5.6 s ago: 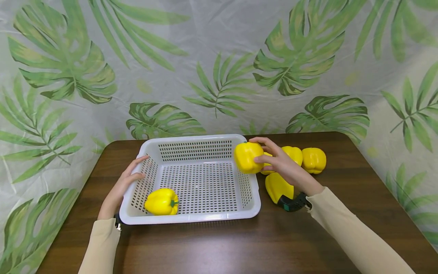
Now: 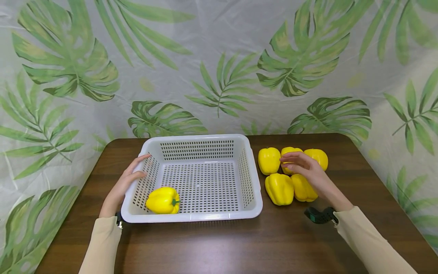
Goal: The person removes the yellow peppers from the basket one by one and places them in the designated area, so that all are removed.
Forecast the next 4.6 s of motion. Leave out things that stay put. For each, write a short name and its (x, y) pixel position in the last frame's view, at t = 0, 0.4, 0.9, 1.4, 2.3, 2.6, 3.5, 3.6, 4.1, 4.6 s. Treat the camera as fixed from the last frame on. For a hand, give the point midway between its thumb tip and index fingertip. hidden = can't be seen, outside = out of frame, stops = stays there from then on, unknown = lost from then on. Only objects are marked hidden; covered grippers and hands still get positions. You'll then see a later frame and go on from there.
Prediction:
yellow bell pepper: (163, 201) (163, 201) (163, 201) (163, 201) (163, 201) (163, 201) (163, 201) (163, 202) (164, 200) (171, 191)
right hand: (287, 161) (271, 159) (252, 158) (231, 158) (199, 169) (189, 175) (170, 195) (170, 196) (171, 195) (173, 186)

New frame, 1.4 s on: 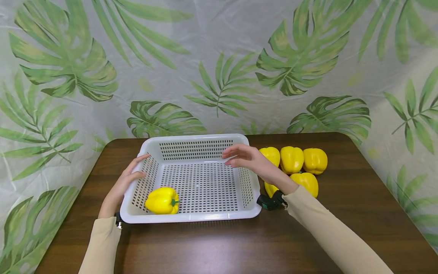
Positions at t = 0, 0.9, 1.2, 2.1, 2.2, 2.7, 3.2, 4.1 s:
yellow bell pepper: (162, 201) (162, 201) (162, 201) (162, 201) (162, 202) (164, 200) (170, 191) (186, 181)
right hand: (230, 158) (198, 169) (188, 175) (170, 196) (170, 196) (170, 195) (173, 186) (188, 173)

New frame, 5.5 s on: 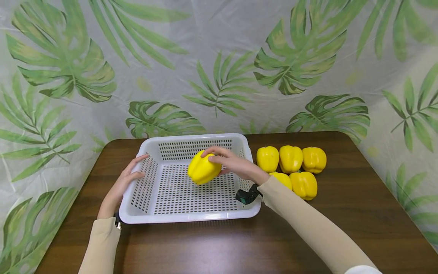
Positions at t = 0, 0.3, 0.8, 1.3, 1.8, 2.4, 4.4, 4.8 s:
yellow bell pepper: (205, 167) (211, 165) (221, 158) (235, 157) (247, 156) (263, 158) (313, 169) (321, 172)
right hand: (208, 158) (214, 156) (226, 149) (238, 147) (251, 146) (266, 145) (319, 157) (328, 160)

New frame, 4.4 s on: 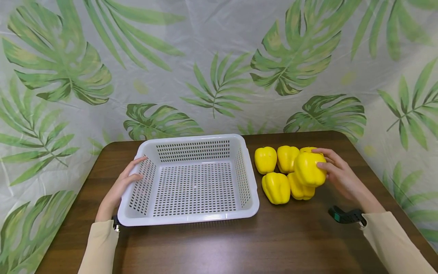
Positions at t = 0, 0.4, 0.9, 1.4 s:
yellow bell pepper: (310, 169) (318, 172) (328, 176) (329, 183)
right hand: (316, 157) (325, 159) (336, 163) (334, 170)

